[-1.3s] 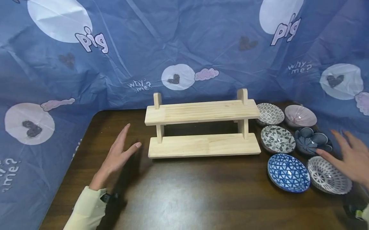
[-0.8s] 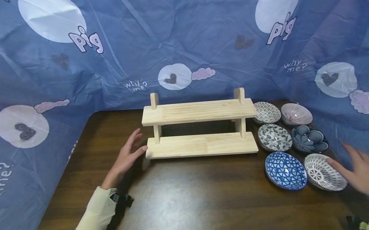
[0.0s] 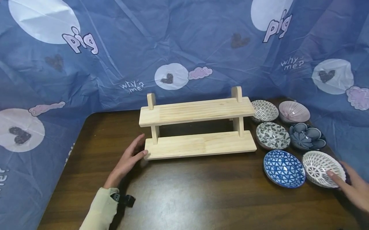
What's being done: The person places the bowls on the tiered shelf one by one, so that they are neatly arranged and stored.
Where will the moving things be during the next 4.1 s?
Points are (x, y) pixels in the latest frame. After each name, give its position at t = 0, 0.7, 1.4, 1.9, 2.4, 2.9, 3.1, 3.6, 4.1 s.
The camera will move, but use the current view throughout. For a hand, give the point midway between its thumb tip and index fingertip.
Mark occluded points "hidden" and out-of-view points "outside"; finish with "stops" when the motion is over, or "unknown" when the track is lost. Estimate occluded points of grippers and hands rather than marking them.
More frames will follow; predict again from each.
white bowl with black radial pattern: (323, 169) (324, 169) (323, 168) (323, 168) (324, 168) (326, 168) (328, 168) (332, 167) (332, 162)
right hand: (325, 163) (321, 162) (321, 162) (325, 164) (327, 166) (330, 167) (332, 167) (337, 167) (338, 162)

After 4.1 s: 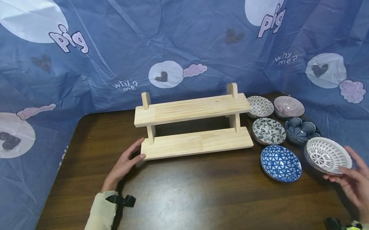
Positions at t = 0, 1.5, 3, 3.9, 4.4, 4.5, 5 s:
white bowl with black radial pattern: (327, 156) (312, 135) (290, 117) (274, 109) (266, 105) (264, 105) (255, 102)
right hand: (333, 155) (318, 134) (295, 114) (280, 106) (271, 103) (270, 102) (260, 98)

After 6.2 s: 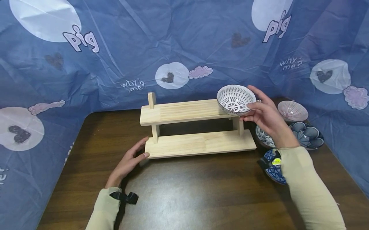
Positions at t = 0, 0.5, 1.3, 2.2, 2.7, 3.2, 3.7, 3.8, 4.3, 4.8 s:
white bowl with black radial pattern: (236, 100) (227, 99) (212, 98) (195, 99) (187, 100) (180, 102) (174, 102) (173, 102) (171, 102) (169, 102)
right hand: (242, 96) (233, 95) (220, 94) (204, 94) (196, 95) (189, 97) (183, 97) (183, 97) (180, 97) (179, 97)

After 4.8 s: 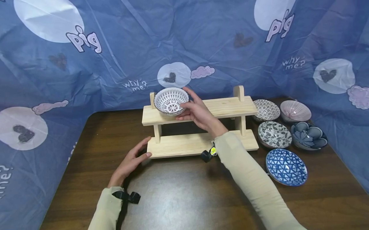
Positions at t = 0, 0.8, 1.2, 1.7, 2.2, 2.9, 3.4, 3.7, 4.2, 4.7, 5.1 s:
right hand: (180, 97) (186, 97) (192, 96) (202, 99) (215, 103) (234, 109) (250, 115) (258, 120) (266, 128) (278, 135) (288, 142)

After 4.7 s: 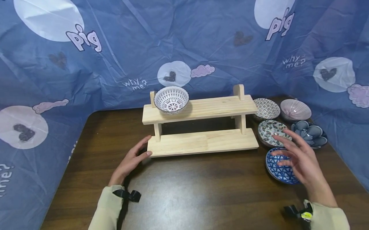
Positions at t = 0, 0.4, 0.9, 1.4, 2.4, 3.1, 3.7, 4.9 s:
right hand: (278, 134) (288, 141) (298, 150) (309, 158) (302, 167) (291, 162) (292, 162) (297, 159)

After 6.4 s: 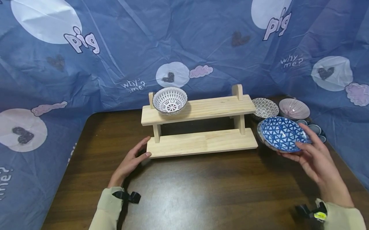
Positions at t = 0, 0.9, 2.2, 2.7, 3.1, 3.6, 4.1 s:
blue bowl with triangle pattern: (284, 135) (269, 116) (230, 99) (221, 98) (215, 98) (210, 98) (209, 97)
right hand: (290, 131) (276, 112) (235, 96) (227, 94) (222, 93) (218, 93) (216, 93)

